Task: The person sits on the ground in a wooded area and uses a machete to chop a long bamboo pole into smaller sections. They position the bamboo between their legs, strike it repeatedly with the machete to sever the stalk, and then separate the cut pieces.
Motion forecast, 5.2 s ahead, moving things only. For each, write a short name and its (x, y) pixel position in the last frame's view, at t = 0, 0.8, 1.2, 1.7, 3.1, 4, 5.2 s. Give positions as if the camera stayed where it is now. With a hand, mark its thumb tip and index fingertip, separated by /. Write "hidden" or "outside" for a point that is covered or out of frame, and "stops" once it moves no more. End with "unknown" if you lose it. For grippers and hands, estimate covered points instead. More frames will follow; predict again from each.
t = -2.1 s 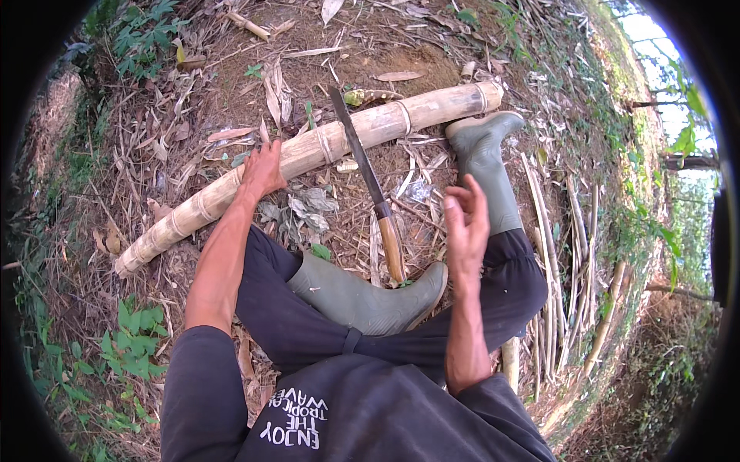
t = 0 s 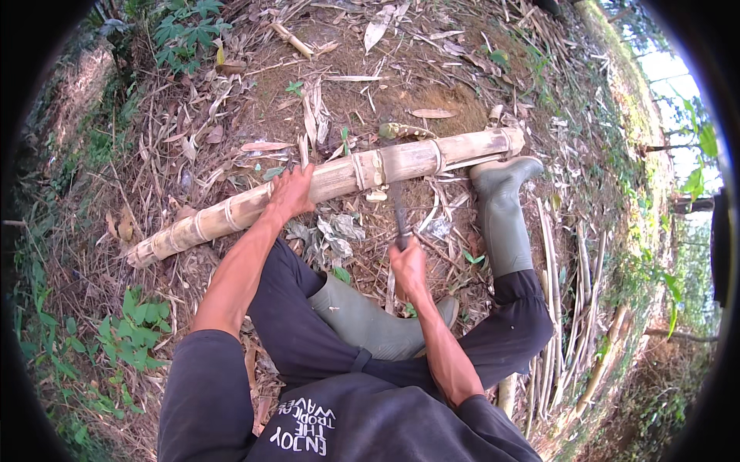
machete with wooden handle: (400, 217) (380, 186) (665, 218) (391, 194) (400, 184) (396, 190) (381, 173)
long bamboo pole with splintered end: (264, 200) (260, 203) (259, 205) (258, 204) (257, 196) (262, 200) (248, 204)
right hand: (392, 247)/(398, 247) (380, 241)/(387, 244) (628, 191)/(612, 163) (405, 245)/(409, 250) (412, 240)/(417, 244) (413, 240)/(415, 237) (389, 227)/(393, 223)

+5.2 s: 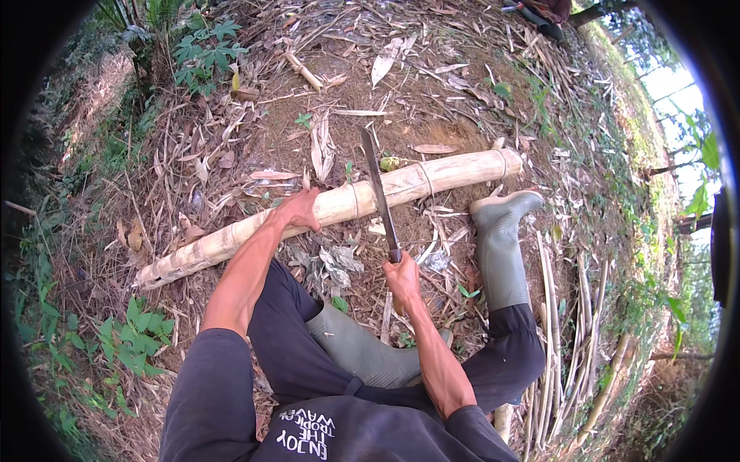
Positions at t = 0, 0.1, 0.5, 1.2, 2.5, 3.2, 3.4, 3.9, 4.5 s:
machete with wooden handle: (384, 208) (399, 189) (463, 202) (532, 240) (577, 327) (581, 316) (583, 310) (581, 306) (575, 295)
long bamboo pole with splintered end: (257, 229) (255, 230) (257, 232) (253, 233) (230, 231) (248, 235) (250, 235) (254, 236) (204, 208)
left hand: (316, 229)/(316, 197) (315, 234)/(317, 203) (316, 236)/(316, 204) (323, 237)/(320, 195) (154, 253)/(157, 253) (182, 255)/(184, 274) (179, 242)/(188, 258) (182, 240)/(191, 254) (133, 220)/(144, 226)
right hand: (389, 260)/(394, 257) (395, 252)/(400, 250) (411, 260)/(413, 254) (496, 302)/(500, 302) (555, 341)/(549, 332) (560, 340)/(554, 332) (562, 340)/(555, 333) (556, 340)/(548, 336) (545, 333)/(542, 332)

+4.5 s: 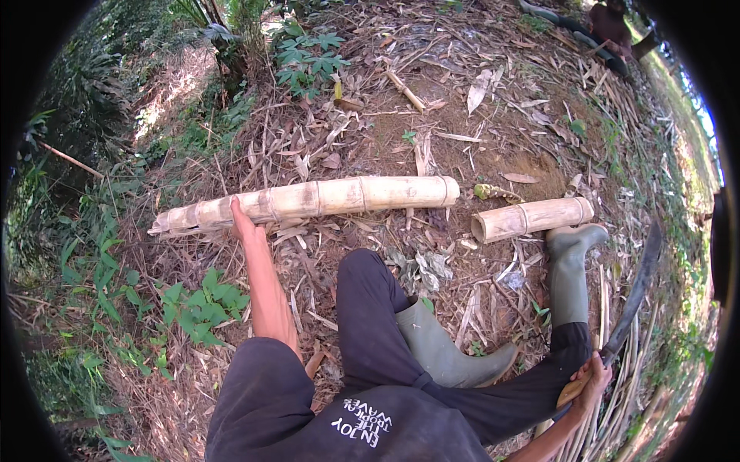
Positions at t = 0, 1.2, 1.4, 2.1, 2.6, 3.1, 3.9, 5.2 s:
machete with wooden handle: (627, 318) (665, 231) (584, 167) (419, 140) (444, 141) (457, 151) (470, 216) (441, 260)
long bamboo pole with splintered end: (306, 199) (276, 101) (282, 92) (284, 98) (276, 121) (282, 148) (321, 201) (293, 80)
left hand: (234, 196)/(241, 204) (155, 105)/(152, 99) (160, 99)/(155, 85) (156, 103)/(152, 98) (155, 131)/(154, 140) (163, 179)/(171, 188) (236, 287)/(249, 277) (315, 81)/(288, 61)
right hand: (598, 351)/(596, 352) (643, 201)/(636, 190) (522, 161)/(521, 166) (434, 181)/(444, 182) (437, 178)/(449, 178) (439, 182)/(446, 190) (455, 257)/(463, 259) (446, 309)/(456, 303)

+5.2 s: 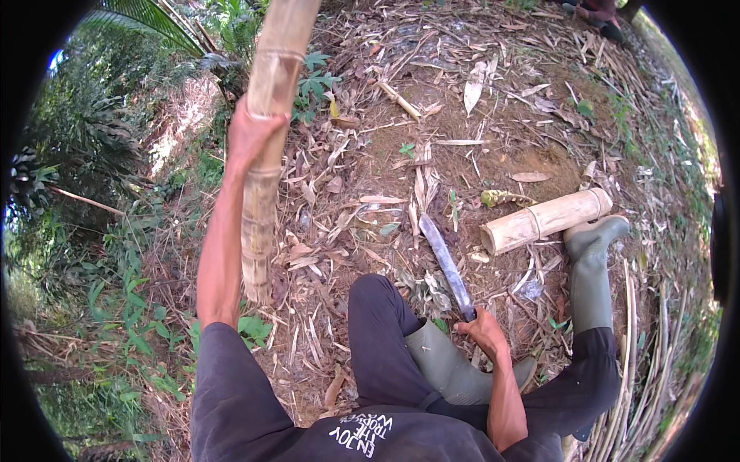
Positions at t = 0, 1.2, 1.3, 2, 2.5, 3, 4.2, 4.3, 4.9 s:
machete with wooden handle: (452, 277) (660, 417) hidden hidden (651, 254) (627, 286) (628, 253) (661, 253) hidden
long bamboo pole with splintered end: (268, 121) (337, 189) (323, 185) (222, 123) (353, 136) (329, 160) (365, 209) (415, 188) (597, 220)
short bamboo section: (548, 218) (548, 218) (548, 218) (548, 218) (548, 218) (531, 234) (529, 260) stops
left hand: (289, 119)/(260, 102) (248, 226)/(263, 216) (242, 228)/(258, 216) (176, 254)/(200, 217) (204, 263)/(227, 231) (209, 221)/(226, 196) (314, 204)/(326, 190) (344, 183)/(360, 171) (547, 170)/(567, 172)
right hand: (459, 328)/(470, 320) (627, 434)/(637, 408) (626, 461)/(640, 438) unknown

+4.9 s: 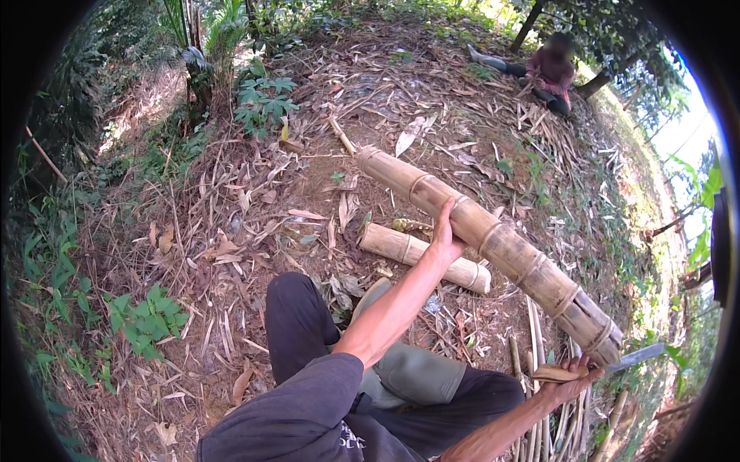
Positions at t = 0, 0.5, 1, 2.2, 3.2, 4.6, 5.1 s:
machete with wooden handle: (619, 364) (611, 353) (534, 332) (440, 253) (400, 271) (428, 245) (464, 228)
long bamboo pole with splintered end: (491, 239) (480, 248) (403, 204) (339, 266) (334, 266) (330, 280) (332, 277)
left hand: (448, 196)/(468, 203) (421, 194)/(445, 200) (340, 136)/(362, 139) (312, 284)/(310, 261) (302, 296)/(298, 272) (304, 305)/(299, 285) (303, 305)/(298, 288)
right hand: (602, 371)/(593, 354) (584, 388)/(579, 362) (511, 356)/(507, 348) (444, 311)/(456, 300) (447, 288)/(449, 287) (463, 279)/(466, 278) (473, 273)/(477, 272)

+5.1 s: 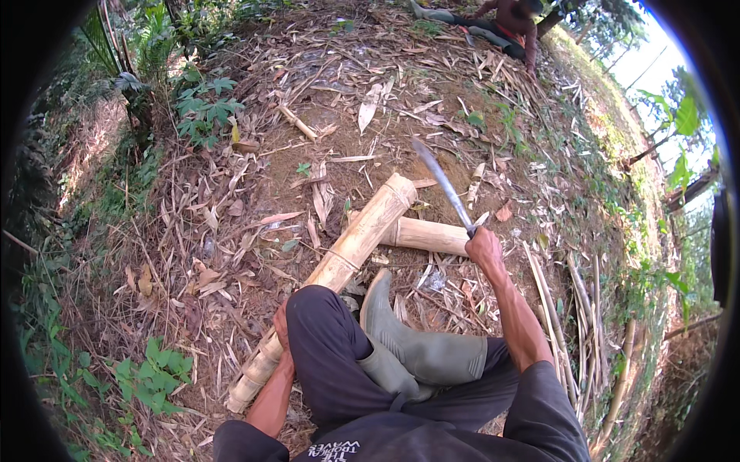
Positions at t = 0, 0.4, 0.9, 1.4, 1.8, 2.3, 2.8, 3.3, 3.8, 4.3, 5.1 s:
machete with wooden handle: (452, 196) (429, 210) (450, 195) (418, 224) (390, 252) (393, 242) (432, 201) (501, 238) (413, 250) (412, 207) (437, 195)
long bamboo pole with splintered end: (325, 278) (324, 278) (327, 279) (328, 279) (318, 279) (318, 280) (321, 287) (307, 299) (318, 282) stops
left hand: (304, 315)/(294, 298) (305, 315)/(294, 297) (307, 310)/(296, 293) (308, 322)/(297, 294) (302, 318)/(286, 291) (300, 315)/(287, 292) (312, 318)/(289, 294) (318, 318)/(289, 289) (316, 324)/(289, 298) stops
right hand: (471, 242)/(474, 240) (469, 250)/(472, 245) (476, 237)/(479, 237) (465, 252)/(467, 249) (449, 259)/(450, 254) (447, 256)/(448, 250) (458, 244)/(461, 242) (518, 285)/(519, 280) (457, 277)/(459, 274) (459, 240)/(462, 240) (461, 235)/(464, 235)

